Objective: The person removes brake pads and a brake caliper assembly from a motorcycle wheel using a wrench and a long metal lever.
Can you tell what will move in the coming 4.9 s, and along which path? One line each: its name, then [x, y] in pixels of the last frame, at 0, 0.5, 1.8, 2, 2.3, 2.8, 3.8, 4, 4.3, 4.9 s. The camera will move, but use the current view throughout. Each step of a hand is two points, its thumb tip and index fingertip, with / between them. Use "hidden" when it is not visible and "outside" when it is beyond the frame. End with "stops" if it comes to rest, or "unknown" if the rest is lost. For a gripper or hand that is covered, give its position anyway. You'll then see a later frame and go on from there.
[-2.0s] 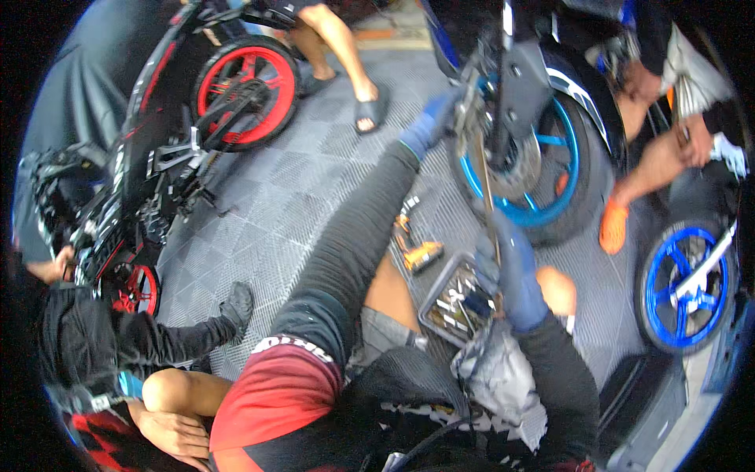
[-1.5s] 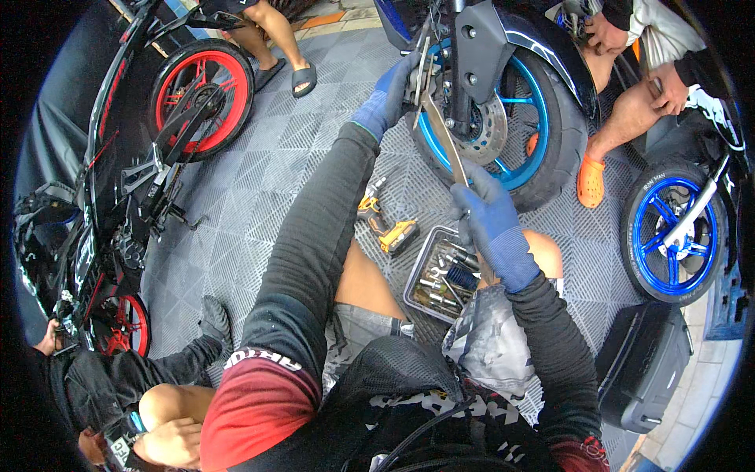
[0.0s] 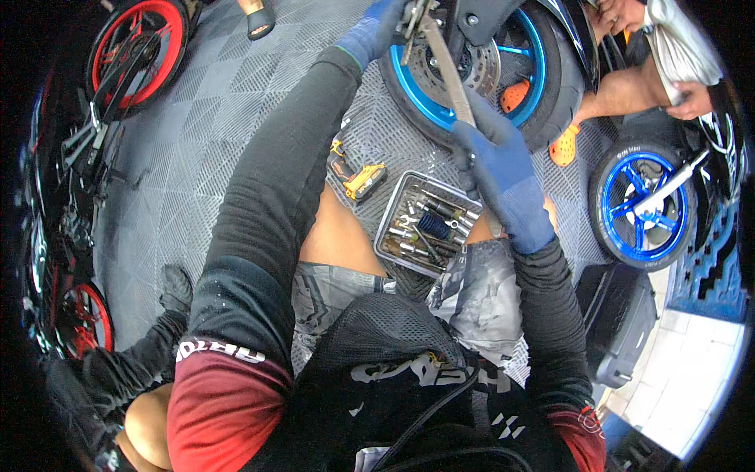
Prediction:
long flat metal lever: [466, 118] [442, 116] [424, 93] [414, 89] [433, 96] [450, 91] [426, 76] [429, 78] [420, 80] [433, 87]
left hand: outside/[432, 2] outside/[425, 1] outside outside/[426, 3] outside/[418, 2] outside/[434, 5] outside outside outside outside
right hand: [457, 132]/[452, 90] [434, 119]/[434, 80] [413, 91]/[410, 75] [406, 93]/[409, 83] [423, 94]/[419, 76] [441, 98]/[429, 93] [413, 78]/[408, 73] [419, 79]/[414, 74] [410, 82]/[410, 65] [421, 94]/[429, 65]

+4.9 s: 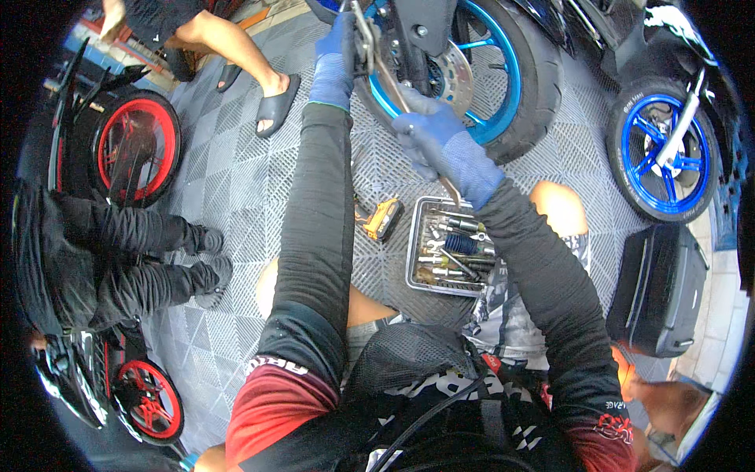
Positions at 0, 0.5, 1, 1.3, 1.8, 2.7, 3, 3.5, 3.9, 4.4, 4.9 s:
long flat metal lever: [403, 112] [406, 112] [423, 106] [393, 113] [404, 118] [412, 121] [488, 127] [493, 271] [481, 162] [411, 184] [381, 161]
metal brake caliper assembly: [363, 41] [355, 48] [361, 46] [352, 48] [358, 44] [350, 38] [354, 36] [366, 38] [368, 47] [363, 54] [378, 49]
left hand: [344, 14]/[355, 21] [339, 19]/[356, 21] [344, 15]/[366, 19] [332, 16]/[359, 19] [342, 13]/[363, 16] [302, 30]/[334, 15] outside/[361, 2] [345, 5]/[371, 15] [341, 8]/[374, 14] [349, 18]/[378, 26] [357, 19]/[386, 24]
right hand: [391, 124]/[395, 91] [401, 126]/[386, 86] [416, 123]/[395, 85] [396, 122]/[391, 78] [400, 134]/[403, 95] [417, 139]/[400, 88] [445, 160]/[438, 151] [477, 239]/[442, 241] [490, 207]/[483, 173] [403, 220]/[413, 189] [370, 176]/[389, 129]

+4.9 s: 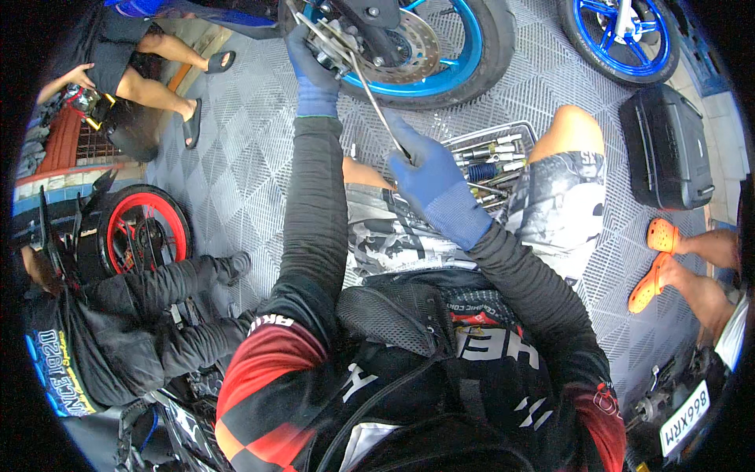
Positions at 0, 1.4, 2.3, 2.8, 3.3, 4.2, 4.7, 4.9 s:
long flat metal lever: [395, 142] [415, 132] [381, 90] [390, 140] [372, 131] [366, 122] [457, 200] [439, 222]
metal brake caliper assembly: [330, 45] [300, 55] [290, 62] [288, 64] [295, 63] [280, 70] [297, 59] [302, 62]
left hand: [297, 28]/[324, 19] [271, 38]/[283, 28] [260, 40]/[281, 35] [257, 50]/[273, 38] [265, 43]/[284, 33] [243, 57]/[282, 38] [266, 32]/[294, 31] [264, 35]/[291, 36]
right hand: [393, 159]/[387, 113] [394, 131]/[379, 103] [381, 109]/[386, 100] [396, 169]/[404, 159] [388, 154]/[392, 140] [359, 140]/[367, 132] [437, 188]/[422, 173] [446, 202]/[406, 198]

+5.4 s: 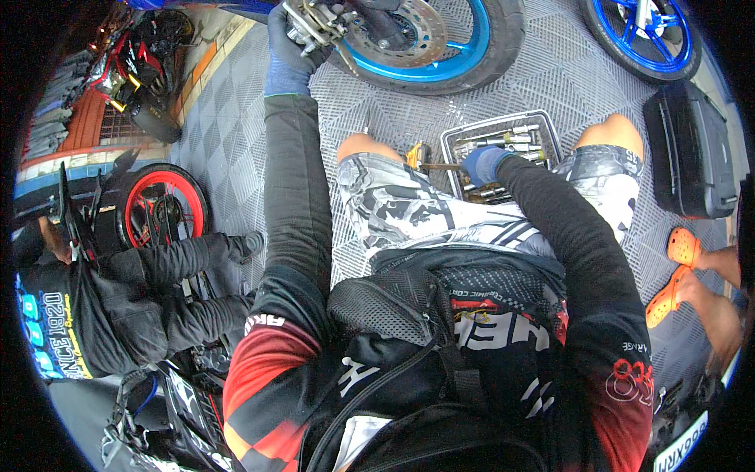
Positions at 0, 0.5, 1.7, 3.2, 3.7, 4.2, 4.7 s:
long flat metal lever: [462, 168] [447, 162] [447, 162] [447, 162] [447, 162] [447, 162] [466, 162]
metal brake caliper assembly: [316, 24] [319, 21] [317, 36] [302, 32] [289, 42] [305, 34] [306, 33]
left hand: [284, 2]/outside [278, 8]/outside [295, 12]/[320, 6] [303, 41]/[310, 27] [284, 49]/[298, 36] [285, 35]/[303, 23] [288, 33]/[307, 20]
right hand: [475, 179]/[469, 169] [352, 64]/[365, 53] [322, 39]/[346, 30] [315, 48]/[325, 44] [319, 81]/[302, 47] [503, 158]/[508, 151] [461, 165]/[463, 160]

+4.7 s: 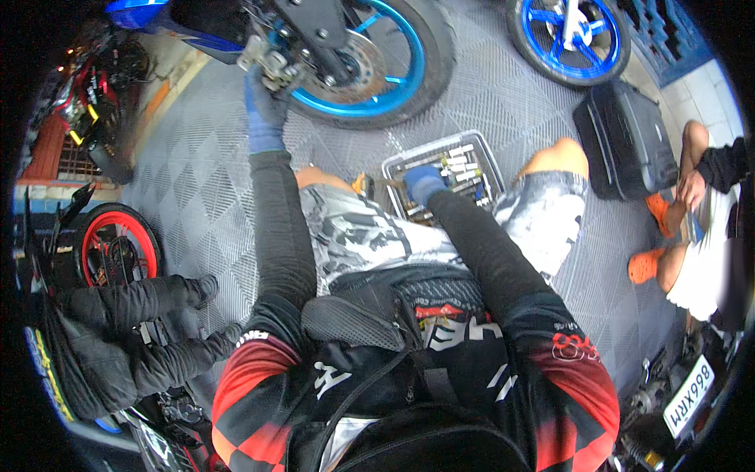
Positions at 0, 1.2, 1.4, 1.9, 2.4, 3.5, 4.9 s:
long flat metal lever: [419, 185] [246, 46] [251, 123] [352, 83] [362, 80] [357, 115] [351, 98]
metal brake caliper assembly: [272, 66] [296, 60] [286, 60] [284, 66] [277, 66] [272, 77] [274, 73]
left hand: [257, 65]/[274, 54] [284, 55]/[287, 49] [280, 65]/[280, 56] [280, 66]/[280, 57] [286, 73]/[278, 62] [260, 49]/[279, 51] [250, 52]/[272, 50]
right hand: [410, 192]/[412, 188] outside/[357, 17] [341, 117]/[331, 113] [379, 104]/[361, 80] [365, 99]/[341, 89] [345, 107]/[339, 111] [346, 113]/[331, 110]

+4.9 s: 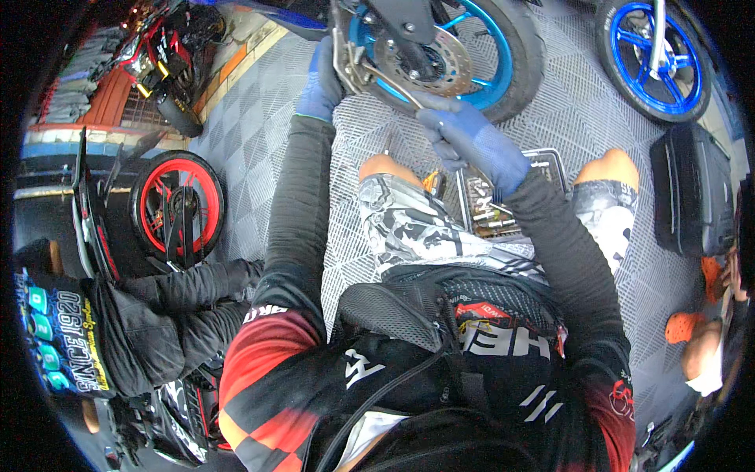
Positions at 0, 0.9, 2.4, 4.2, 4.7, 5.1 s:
long flat metal lever: [422, 109] [452, 135] [394, 124] [413, 71] [394, 57] [411, 114]
metal brake caliper assembly: [352, 61] [360, 62] [377, 65] [375, 66] [361, 46] [363, 59]
left hand: [327, 39]/[350, 38] [337, 46]/[360, 48] [360, 38]/[381, 42] [356, 39]/[382, 42] [358, 65]/[363, 48] [356, 62]/[359, 49]
right hand: [419, 118]/[405, 110] [457, 146]/[456, 132] [393, 148]/[406, 116] [384, 69]/[401, 74] [363, 63]/[381, 61] [377, 82]/[381, 82]

